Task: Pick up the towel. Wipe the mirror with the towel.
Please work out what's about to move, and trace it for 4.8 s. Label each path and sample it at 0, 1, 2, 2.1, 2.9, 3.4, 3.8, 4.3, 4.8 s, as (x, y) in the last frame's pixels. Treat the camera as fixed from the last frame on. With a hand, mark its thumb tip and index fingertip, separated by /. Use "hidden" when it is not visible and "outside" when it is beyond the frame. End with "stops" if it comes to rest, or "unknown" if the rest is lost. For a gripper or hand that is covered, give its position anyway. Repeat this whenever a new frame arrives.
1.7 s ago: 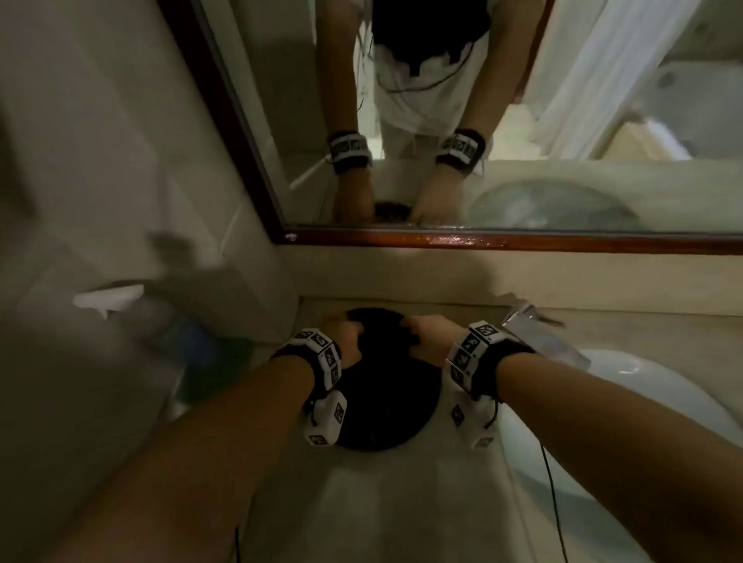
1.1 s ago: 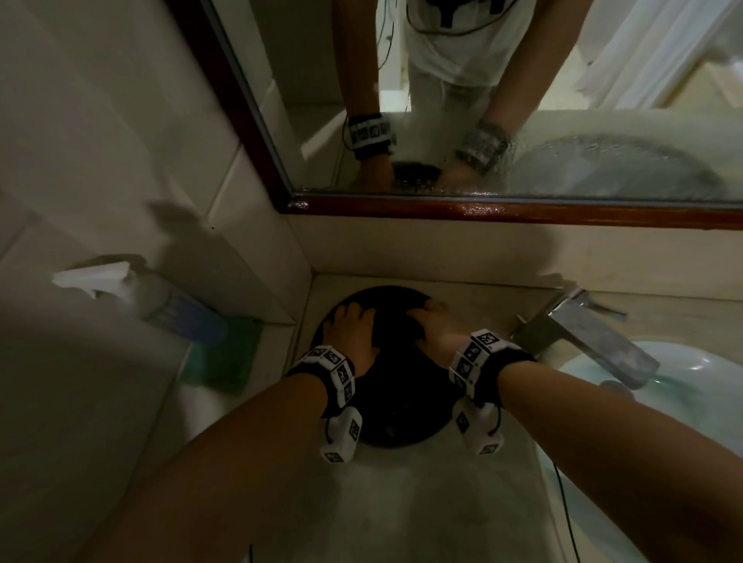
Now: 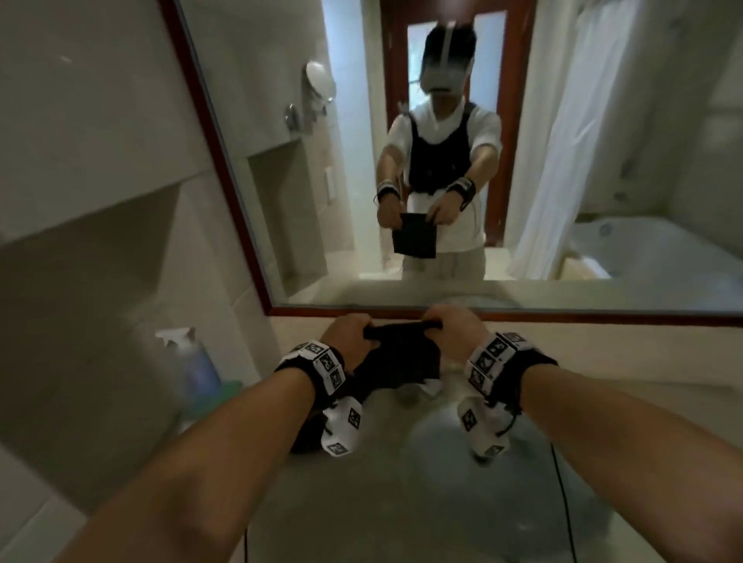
black folded towel: (402, 354) outside outside outside outside outside outside outside outside
left hand: (379, 340)/(371, 339) outside outside outside outside outside (742, 24)/outside outside outside
right hand: (425, 328)/(420, 323) outside outside outside outside outside outside outside outside

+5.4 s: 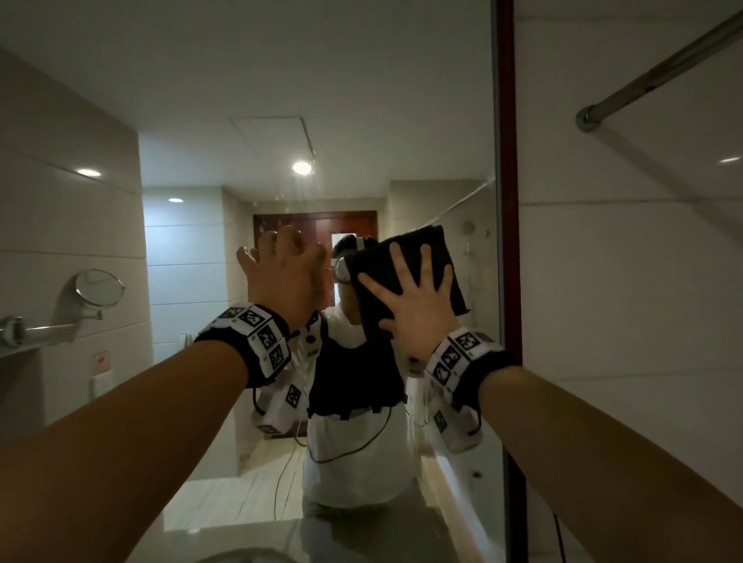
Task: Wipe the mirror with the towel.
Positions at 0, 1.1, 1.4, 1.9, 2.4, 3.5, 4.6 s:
black folded towel: (405, 279) (454, 194) (454, 253) (435, 197) (387, 156) (407, 188) (448, 292)
left hand: (318, 287)/(318, 261) (319, 269)/(324, 237) (319, 268)/(321, 230) (315, 272)/(320, 227) (318, 277)/(322, 224) (312, 277)/(312, 228) (317, 303)/(318, 258)
right hand: (378, 324)/(362, 270) (421, 227)/(423, 171) (422, 283)/(421, 229) (400, 227)/(400, 171) (358, 194)/(344, 137) (377, 224)/(370, 169) (417, 321)/(413, 267)

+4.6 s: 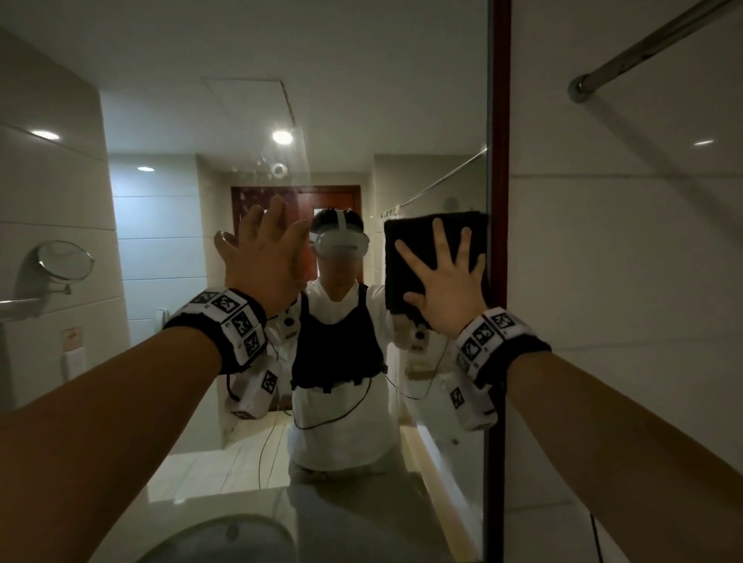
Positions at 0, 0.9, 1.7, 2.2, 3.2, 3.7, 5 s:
black folded towel: (435, 265) (389, 266) (373, 294) (429, 279) (442, 223) (442, 302) (375, 308)
left hand: (303, 274)/(303, 228) (304, 275)/(305, 226) (292, 310)/(302, 260) (294, 317)/(303, 262) (292, 324)/(304, 265) (294, 327)/(304, 265) (280, 363)/(295, 297)
right hand: (404, 293)/(400, 238) (363, 308)/(348, 251) (343, 339)/(334, 280) (398, 309)/(397, 254) (409, 258)/(407, 200) (409, 333)/(410, 277) (341, 345)/(339, 288)

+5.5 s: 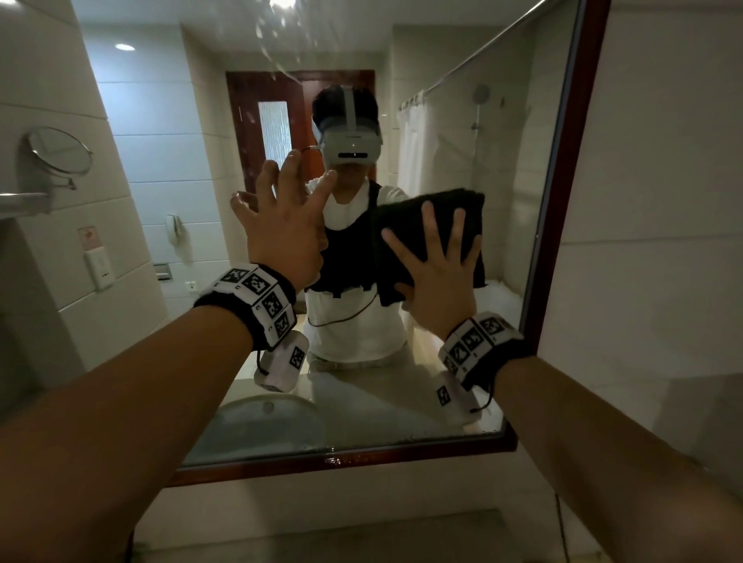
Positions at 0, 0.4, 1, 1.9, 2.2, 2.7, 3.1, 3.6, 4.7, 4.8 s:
black folded towel: (430, 246) (435, 196) (445, 211) (500, 193) (486, 119) (496, 223) (497, 270) (432, 304) (461, 304) (478, 281)
left hand: (316, 249)/(325, 173) (316, 248)/(328, 174) (315, 251)/(328, 177) (330, 237)/(330, 178) (331, 237)/(331, 179) (330, 283)/(327, 236) (331, 294)/(324, 242) (330, 293)/(322, 242) stops
right hand: (393, 286)/(391, 227) (394, 234)/(401, 168) (416, 234)/(421, 181) (466, 210)/(486, 155) (448, 147)/(467, 78) (465, 245)/(478, 191) (470, 287)/(485, 241) (410, 327)/(411, 283) (438, 323)/(445, 281) (449, 299)/(461, 254)

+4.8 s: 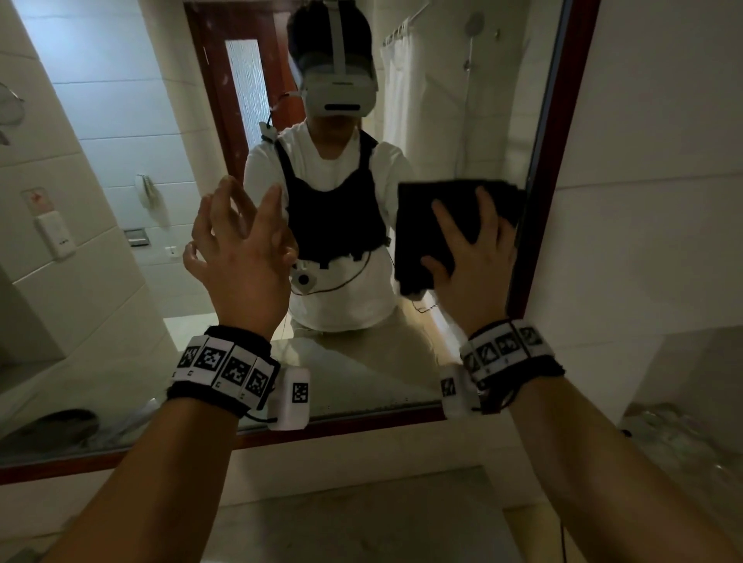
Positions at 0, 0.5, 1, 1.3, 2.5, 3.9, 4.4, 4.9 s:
black folded towel: (459, 236) (475, 232) (459, 276) (470, 184) (391, 273) (438, 321) (466, 238) (456, 327)
left hand: (288, 249)/(269, 190) (287, 253)/(271, 190) (278, 257)/(269, 192) (281, 254)/(271, 191) (283, 256)/(271, 189) (301, 296)/(278, 247) stops
right hand: (426, 257)/(439, 204) (440, 250)/(462, 196) (429, 296)/(441, 250) (431, 210)/(452, 145) (380, 303)/(366, 256) (417, 344)/(422, 305) (425, 259)/(450, 209) (431, 348)/(442, 307)

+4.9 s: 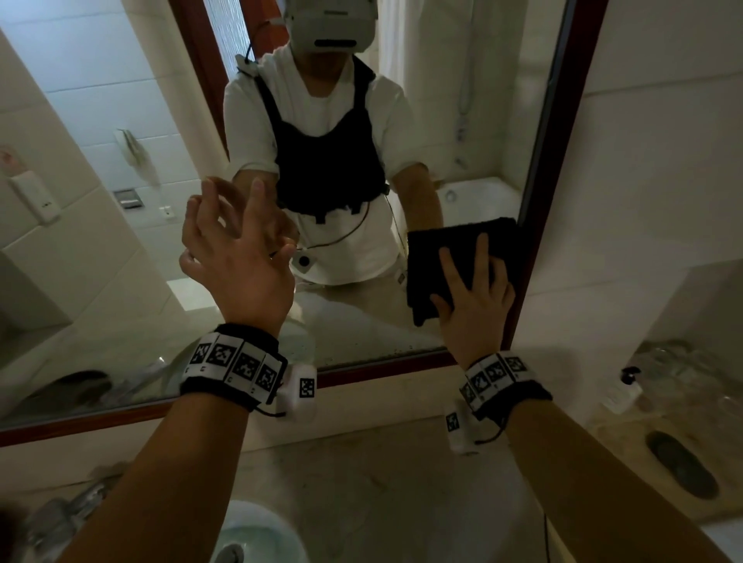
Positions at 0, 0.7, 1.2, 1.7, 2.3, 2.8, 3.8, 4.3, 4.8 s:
black folded towel: (462, 269) (470, 155) (459, 215) (455, 254) (458, 288) (433, 307) (445, 308) (449, 313) (475, 319)
left hand: (292, 241)/(254, 186) (288, 247)/(256, 186) (290, 243)/(258, 187) (316, 300)/(294, 251) (316, 296)/(295, 251) (321, 290)/(296, 253) (320, 292)/(294, 253) stops
right hand: (436, 294)/(447, 248) (447, 178)/(460, 125) (439, 227)/(460, 187) (440, 273)/(451, 243) (442, 301)/(460, 275) (418, 325)/(427, 300) (442, 321)/(456, 301) (443, 330)/(460, 309) (468, 330)/(483, 313)

